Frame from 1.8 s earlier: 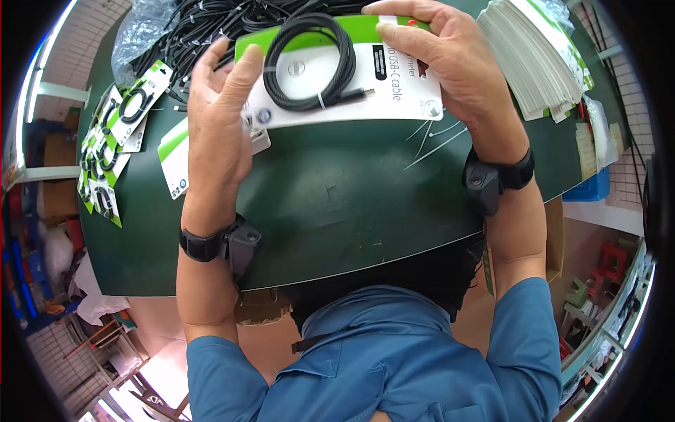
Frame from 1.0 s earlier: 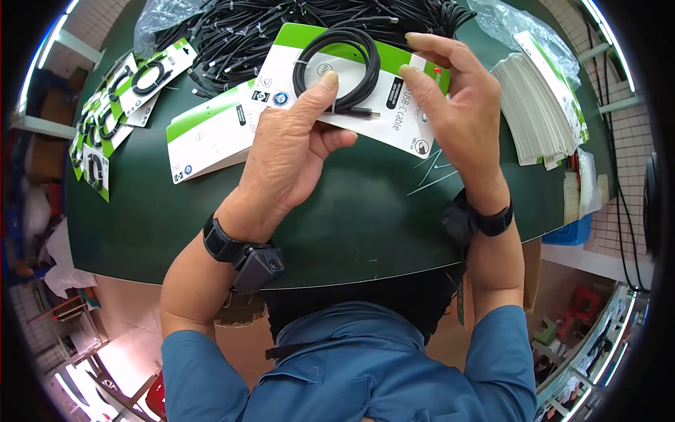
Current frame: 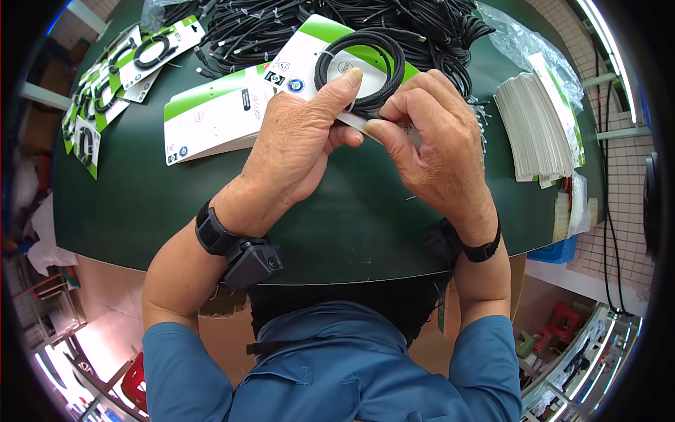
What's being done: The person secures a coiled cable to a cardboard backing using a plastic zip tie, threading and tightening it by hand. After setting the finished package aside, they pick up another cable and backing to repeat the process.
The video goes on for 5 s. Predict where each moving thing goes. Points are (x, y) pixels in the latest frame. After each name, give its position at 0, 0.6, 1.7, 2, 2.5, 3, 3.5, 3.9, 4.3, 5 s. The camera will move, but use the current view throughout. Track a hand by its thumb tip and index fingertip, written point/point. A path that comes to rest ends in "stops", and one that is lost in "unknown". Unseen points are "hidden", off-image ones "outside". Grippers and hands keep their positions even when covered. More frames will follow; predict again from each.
green and white card with coiled black cable: (361, 82) (364, 81) (383, 112) (379, 124) (383, 124) (379, 126) (378, 126) (383, 128) (404, 156) (407, 152)
left hand: (356, 74)/(360, 77) (359, 75)/(363, 77) (364, 83)/(359, 14) (354, 120)/(364, 87) (366, 120)/(372, 99) (355, 116)/(360, 111) (353, 115)/(362, 112) (353, 120)/(359, 115) (368, 143)/(377, 139) (368, 141)/(381, 137)
right hand: (374, 124)/(398, 121) (381, 128)/(405, 125) (429, 92)/(427, 76) (410, 111)/(412, 96) (407, 112)/(413, 102) (395, 119)/(405, 111) (393, 122)/(403, 110) (407, 110)/(413, 102) (427, 106)/(428, 97) (426, 99)/(427, 99)

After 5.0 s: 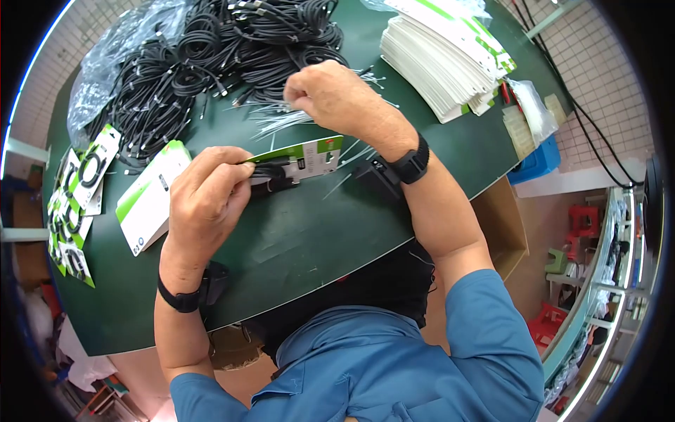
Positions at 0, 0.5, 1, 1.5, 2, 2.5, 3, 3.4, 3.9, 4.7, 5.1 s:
white plastic zip tie: hidden (298, 63) (294, 97) (293, 103) (272, 95) (255, 98) (261, 103) (261, 112) (259, 121) (252, 127) (254, 133)
right hand: (299, 103)/(301, 102) (294, 65)/(298, 66) (277, 77)/(284, 77) (271, 85)/(272, 81) (264, 86)/(257, 88) (259, 110)/(267, 122) (254, 107)/(255, 113) (252, 119)/(260, 123) (251, 128)/(261, 134) (247, 143)/(254, 143) unknown

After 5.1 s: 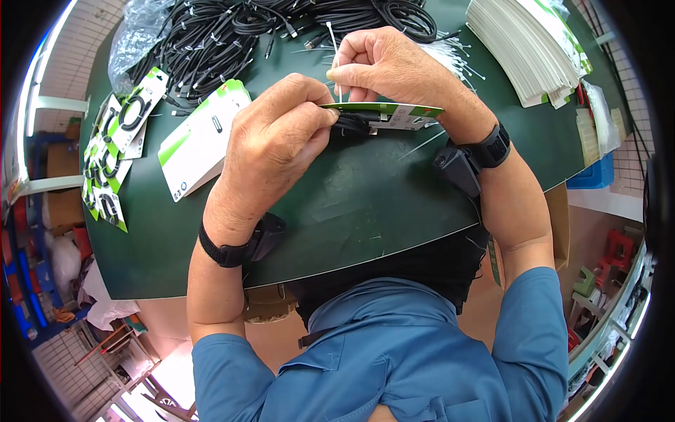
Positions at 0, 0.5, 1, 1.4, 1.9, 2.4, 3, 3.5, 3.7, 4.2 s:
green and white card with coiled black cable: (359, 117) (358, 117) (359, 119) (358, 119) (338, 122) (338, 130) (340, 135) (347, 142) stops
white plastic zip tie: (335, 75) (338, 84) (341, 111) (337, 109) (302, 65) (308, 73) (314, 82) (317, 91) stops

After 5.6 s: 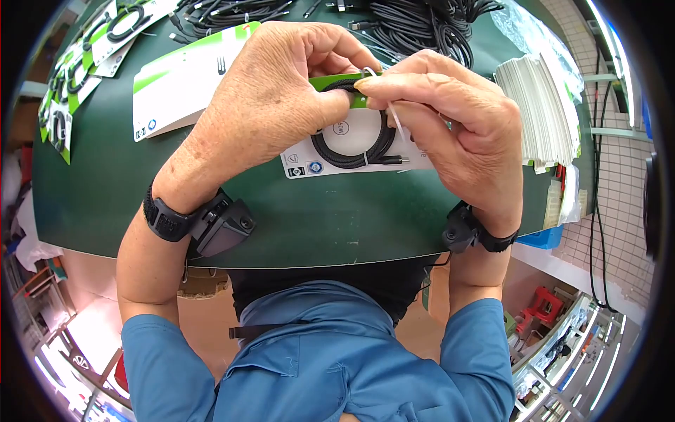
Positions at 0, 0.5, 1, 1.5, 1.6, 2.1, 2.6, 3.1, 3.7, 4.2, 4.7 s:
green and white card with coiled black cable: (361, 123) (364, 123) (358, 121) (359, 124) (358, 124) (357, 125) (357, 126) (356, 126) (365, 123) (392, 104) (401, 112)
white plastic zip tie: (382, 90) (396, 84) (397, 80) (386, 80) (386, 81) (384, 80) (381, 77) (372, 80) (362, 87) (343, 64) (361, 73)
left hand: (337, 96)/(362, 77) (330, 94)/(369, 66) (333, 93)/(370, 68) (333, 95)/(371, 74) (332, 96)/(371, 74) (330, 96)/(366, 75) (331, 97)/(365, 78) (329, 97)/(365, 76) (335, 96)/(371, 72) (337, 70)/(379, 37) (346, 80)/(388, 48)
right hand: (394, 101)/(370, 82) (399, 115)/(384, 94) (388, 104)/(417, 99) (382, 108)/(409, 101) (381, 107)/(407, 102) (382, 103)/(412, 100) (378, 101)/(409, 100) (374, 101)/(399, 104) (391, 97)/(402, 98) (414, 92)/(404, 55) (423, 101)/(402, 57)

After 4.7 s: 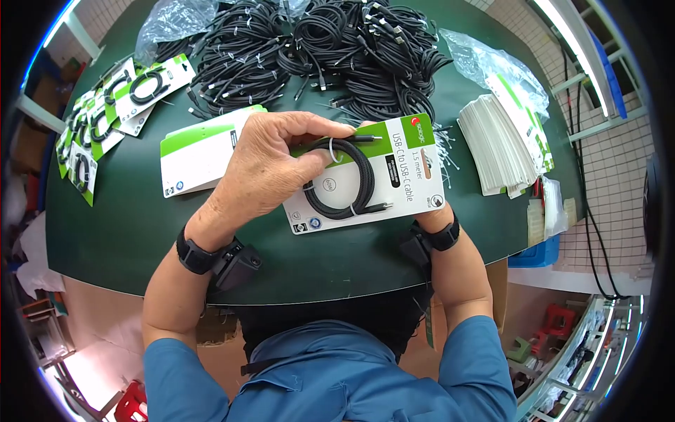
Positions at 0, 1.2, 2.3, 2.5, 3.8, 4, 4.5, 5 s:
green and white card with coiled black cable: (361, 175) (360, 182) (349, 121) (357, 110) (356, 125) (358, 129) (348, 151) (339, 138)
white plastic zip tie: (332, 150) (333, 167) (319, 116) (317, 109) (325, 117) (328, 116) hidden hidden
left hand: (322, 157)/(348, 130) (337, 176)/(350, 152) (323, 116)/(328, 104) (339, 129)/(340, 118) (332, 157)/(328, 142) (322, 154)/(315, 142) (339, 156)/(333, 110) (329, 127)/(311, 99)
right hand: (378, 164)/(363, 131) (365, 143)/(375, 140) (365, 126)/(353, 110) (371, 119)/(358, 104) (400, 101)/(393, 88) (431, 90)/(441, 67) (362, 160)/(363, 131) (351, 148)/(360, 126)

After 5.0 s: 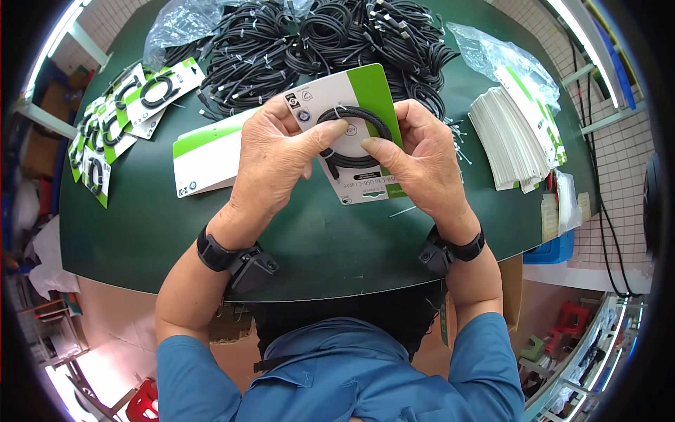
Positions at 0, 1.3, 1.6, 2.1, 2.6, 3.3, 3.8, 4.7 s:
green and white card with coiled black cable: (350, 135) (358, 130) (349, 132) (351, 134) (347, 133) (357, 129) (328, 96) (339, 97)
left hand: (339, 124)/(321, 98) (349, 142)/(347, 116) (352, 135)/(344, 111) (349, 131)/(340, 112) (346, 128)/(339, 114) (352, 137)/(342, 122) (305, 96)/(304, 78) (300, 94)/(317, 93)
right hand: (363, 145)/(371, 123) (325, 193)/(305, 167) (358, 168)/(352, 146) (367, 160)/(374, 120) (356, 176)/(362, 141) (324, 205)/(320, 187) (410, 123)/(411, 120) (395, 131)/(400, 131)

